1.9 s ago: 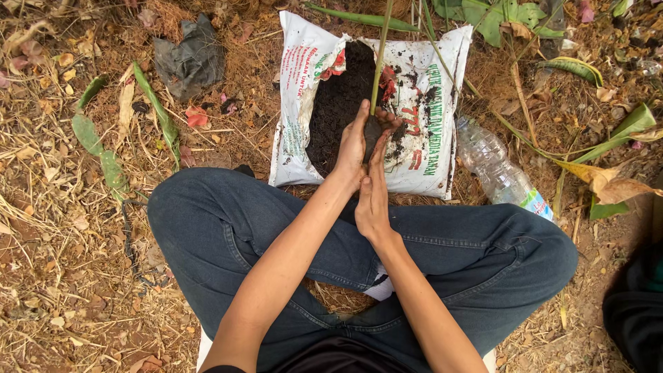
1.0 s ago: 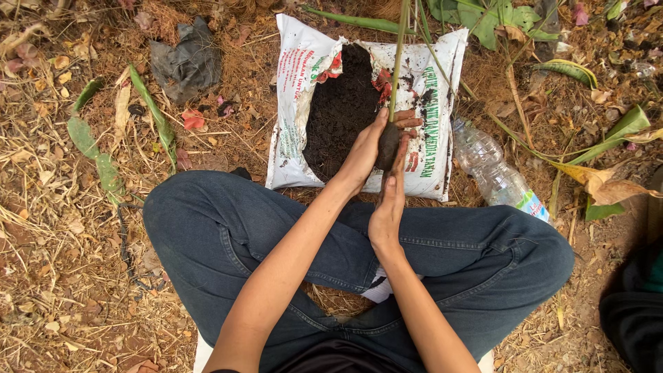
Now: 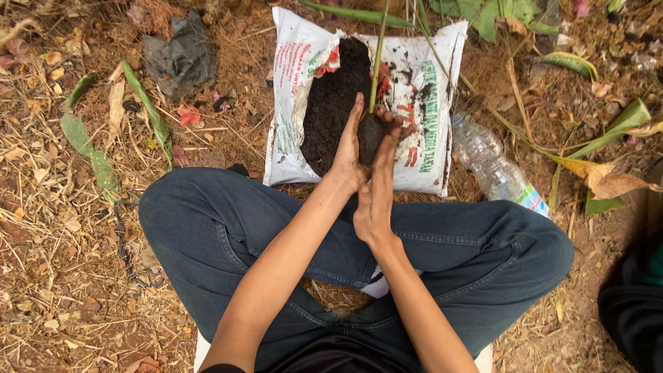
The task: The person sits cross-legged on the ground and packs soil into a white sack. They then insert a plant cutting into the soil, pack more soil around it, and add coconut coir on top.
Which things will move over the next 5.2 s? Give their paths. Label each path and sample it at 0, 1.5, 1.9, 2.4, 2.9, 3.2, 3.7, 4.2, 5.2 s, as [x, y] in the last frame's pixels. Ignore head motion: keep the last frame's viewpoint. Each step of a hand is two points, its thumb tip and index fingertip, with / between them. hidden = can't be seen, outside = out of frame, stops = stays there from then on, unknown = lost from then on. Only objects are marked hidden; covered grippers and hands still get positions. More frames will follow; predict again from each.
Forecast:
left hand: [360, 103]/[373, 121] [364, 96]/[377, 114] [371, 95]/[374, 123] [361, 97]/[372, 122] [364, 105]/[377, 119] [362, 108]/[378, 122] [371, 108]/[381, 119] [362, 101]/[373, 123] [355, 101]/[387, 113]
right hand: [366, 186]/[386, 141] [359, 179]/[379, 141] [365, 167]/[376, 123] [355, 173]/[367, 138] [364, 164]/[372, 133] [368, 162]/[369, 134] [365, 165]/[379, 134] [369, 163]/[376, 137] [377, 142]/[376, 126]

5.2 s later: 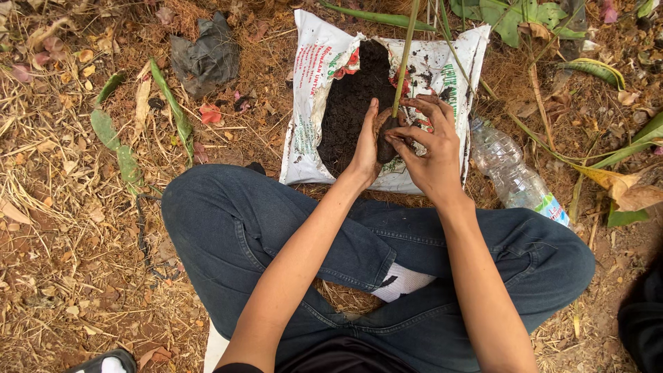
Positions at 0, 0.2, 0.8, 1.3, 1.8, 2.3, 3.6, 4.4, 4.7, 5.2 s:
green plant cutting with soil ball: [391, 124] [390, 123] [391, 124] [393, 125] [395, 128] [395, 129] [401, 130] stops
left hand: [370, 103]/[401, 116] [372, 103]/[400, 115] [384, 105]/[403, 119] [395, 107]/[407, 117] [405, 113]/[412, 120] [404, 115]/[411, 118] [406, 118]/[416, 121] [407, 116]/[416, 118] [407, 117]/[417, 120] [408, 119]/[418, 125]
right hand: [391, 144]/[391, 128] [394, 142]/[398, 132] [404, 134]/[405, 120] [411, 125]/[428, 114] [423, 119]/[445, 115] [424, 117]/[445, 111] [438, 110]/[458, 105] [455, 104]/[476, 93] [462, 103]/[484, 94] [523, 88]/[562, 77]

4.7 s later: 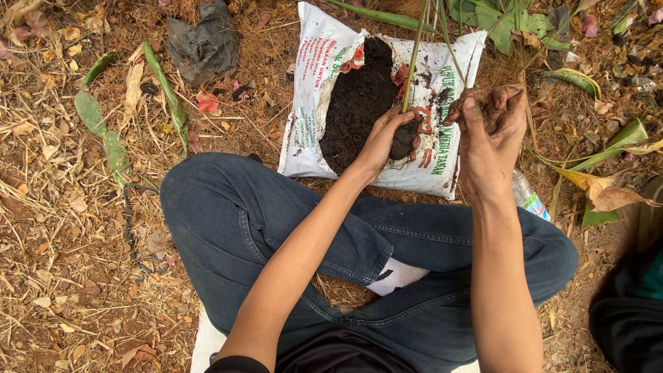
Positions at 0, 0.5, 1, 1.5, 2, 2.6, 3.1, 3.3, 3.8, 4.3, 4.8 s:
green plant cutting with soil ball: [403, 126] [402, 128] [402, 132] [402, 127] [403, 125] [404, 126] [407, 124] [398, 124] [395, 126] [390, 123] [390, 122]
left hand: [409, 114]/[418, 118] [410, 116]/[418, 122] [405, 117]/[414, 126] [400, 111]/[414, 124] [399, 107]/[415, 119] [399, 110]/[415, 125] [405, 105]/[417, 122] [400, 100]/[408, 120] [396, 104]/[405, 115] [384, 98]/[401, 118] [383, 96]/[393, 118]
right hand: [469, 101]/[490, 93] [537, 86]/[572, 78] outside [524, 133]/[537, 116] [422, 129]/[426, 117] [568, 125]/[559, 122] outside [558, 170]/[582, 143] [384, 166]/[410, 134] [385, 163]/[405, 128] [386, 157]/[409, 127]

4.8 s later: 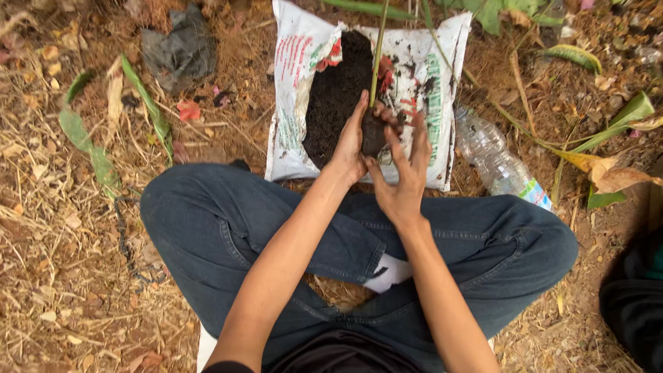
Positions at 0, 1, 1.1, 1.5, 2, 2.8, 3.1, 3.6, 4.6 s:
left hand: [362, 95]/[374, 116] [362, 95]/[393, 103] [362, 93]/[393, 102] [369, 91]/[409, 92] [374, 94]/[414, 93] [366, 97]/[374, 122] [364, 95]/[366, 124] [353, 95]/[358, 125] [359, 110]/[375, 121]
right hand: [369, 157]/[387, 125] [380, 121]/[383, 112] [401, 114]/[407, 109] [418, 145]/[426, 139] [403, 152]/[407, 146] [372, 184]/[395, 141] [351, 181]/[376, 140] [343, 189]/[366, 147] [354, 174]/[375, 134]

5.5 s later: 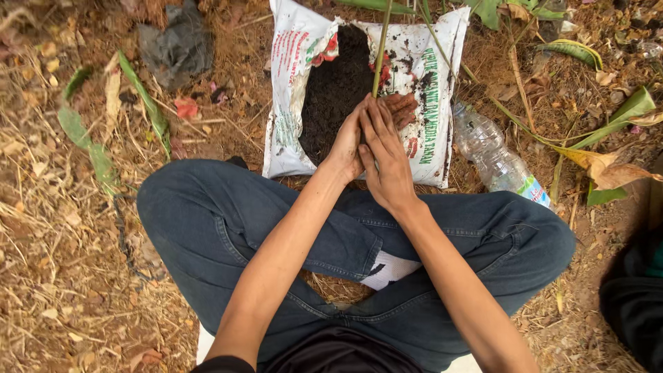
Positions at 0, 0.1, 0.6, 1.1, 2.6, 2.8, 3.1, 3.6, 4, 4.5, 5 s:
green plant cutting with soil ball: [371, 112] [366, 116] [374, 116] [376, 117] [365, 96] [366, 101] [369, 97] [391, 100] [417, 98] [372, 106] [352, 110]
left hand: [363, 99]/[395, 98] [359, 96]/[392, 98] [360, 93]/[394, 97] [367, 94]/[401, 93] [355, 77]/[375, 79] [350, 78]/[371, 79] [356, 70]/[381, 76] [376, 57]/[404, 63] [398, 37]/[435, 58] [360, 66]/[387, 79] [350, 86]/[367, 100]
right hand: [363, 146]/[363, 111] [363, 154]/[369, 116] [372, 152]/[384, 118] [377, 145]/[385, 117] [370, 130]/[378, 94] [379, 139]/[390, 101] [377, 148]/[381, 109] [398, 175]/[417, 125] [420, 186]/[448, 131] [370, 176]/[389, 125] [419, 105]/[398, 85]

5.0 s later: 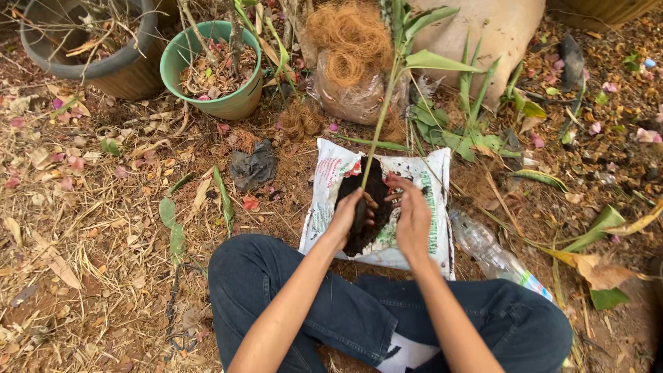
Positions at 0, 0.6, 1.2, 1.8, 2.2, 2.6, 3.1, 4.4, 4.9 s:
green plant cutting with soil ball: [360, 205] [361, 189] [360, 182] [364, 184] [366, 184] [366, 183] [369, 186] [368, 184] [363, 189]
clump of brown coconut coir: [349, 35] [349, 35] [349, 35] [326, 24] [335, 21] [335, 22] outside hidden [352, 30]
left hand: [359, 189]/[371, 199] [359, 177]/[367, 185] [361, 177]/[369, 186] [366, 178]/[375, 188] stops
right hand: [404, 190]/[390, 181] [384, 113]/[383, 103] [336, 92]/[318, 57] [351, 30]/[346, 10] [362, 44]/[371, 18] [356, 35]/outside outside unknown

